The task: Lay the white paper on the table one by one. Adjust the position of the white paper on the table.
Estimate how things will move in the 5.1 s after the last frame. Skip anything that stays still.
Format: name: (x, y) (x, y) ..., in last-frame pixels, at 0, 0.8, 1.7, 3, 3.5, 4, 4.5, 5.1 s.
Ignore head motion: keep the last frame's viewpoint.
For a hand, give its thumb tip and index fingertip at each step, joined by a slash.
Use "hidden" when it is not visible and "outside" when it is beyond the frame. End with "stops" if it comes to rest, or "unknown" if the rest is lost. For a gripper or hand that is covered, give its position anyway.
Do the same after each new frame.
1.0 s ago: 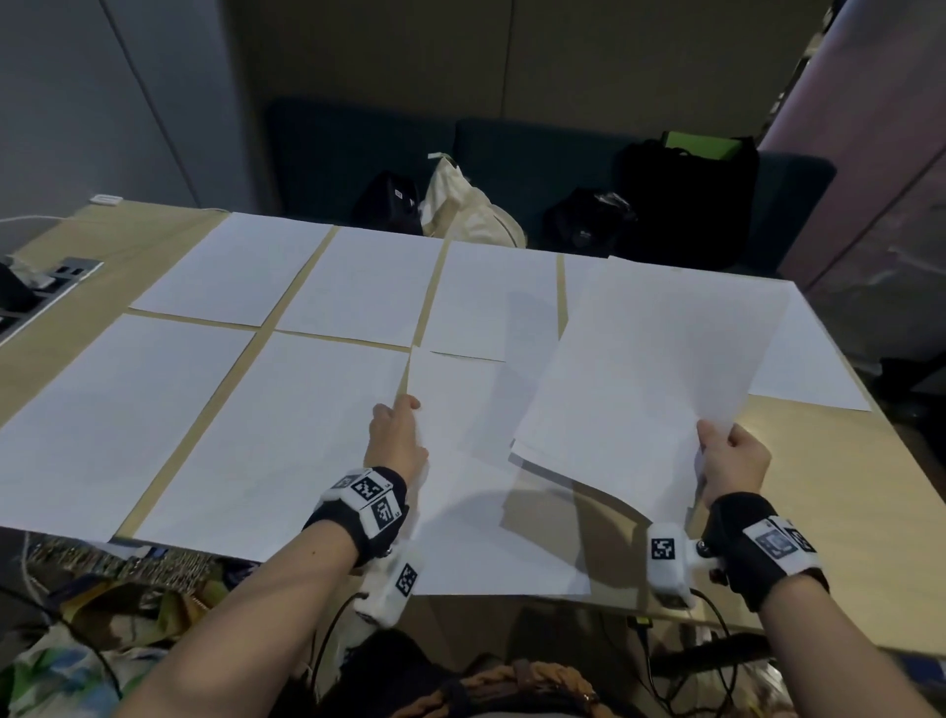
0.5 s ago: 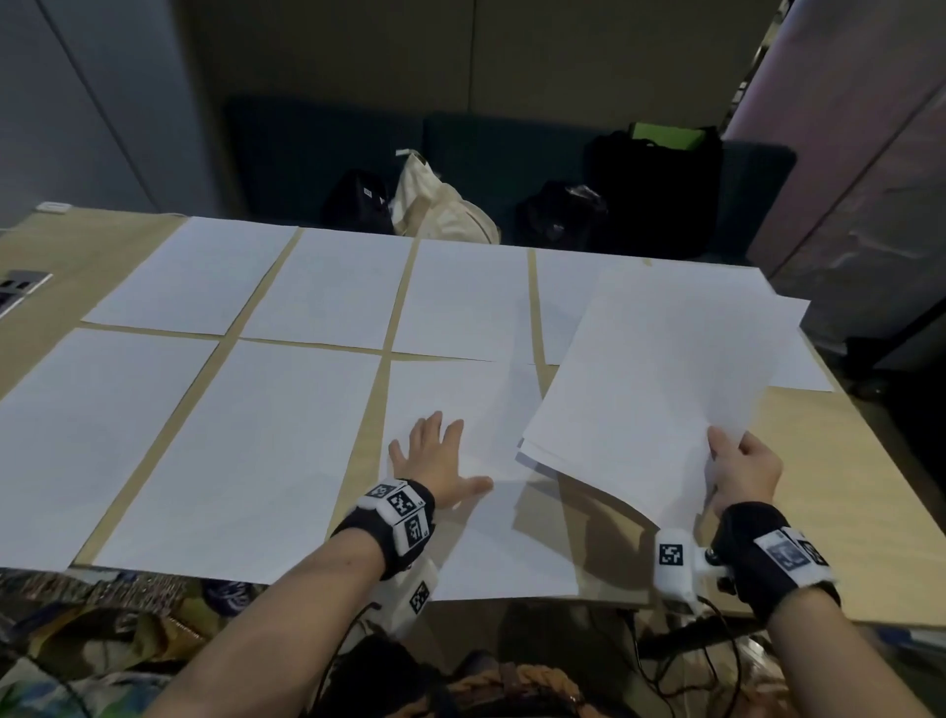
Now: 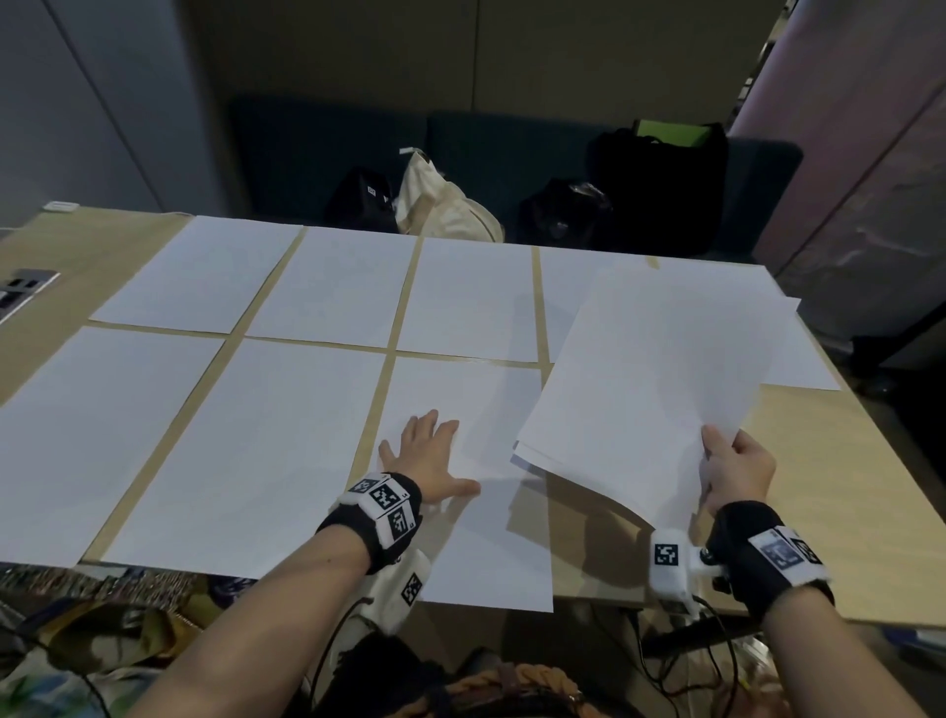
white paper sheet: (650, 392) (626, 407) (641, 431) (622, 471) (642, 481) stops
white paper sheet: (655, 388) (632, 403) (668, 410) (818, 492) (836, 500) (830, 498) stops
left hand: (480, 486)/(453, 417) (489, 429)/(459, 391) (574, 406)/(555, 391) (576, 471)/(563, 425) (608, 512)/(624, 455) (628, 548)/(624, 465) stops
right hand: (706, 429)/(698, 424) (693, 433)/(689, 426) (759, 438)/(761, 430) (727, 504)/(740, 472) (771, 510)/(756, 476) stops

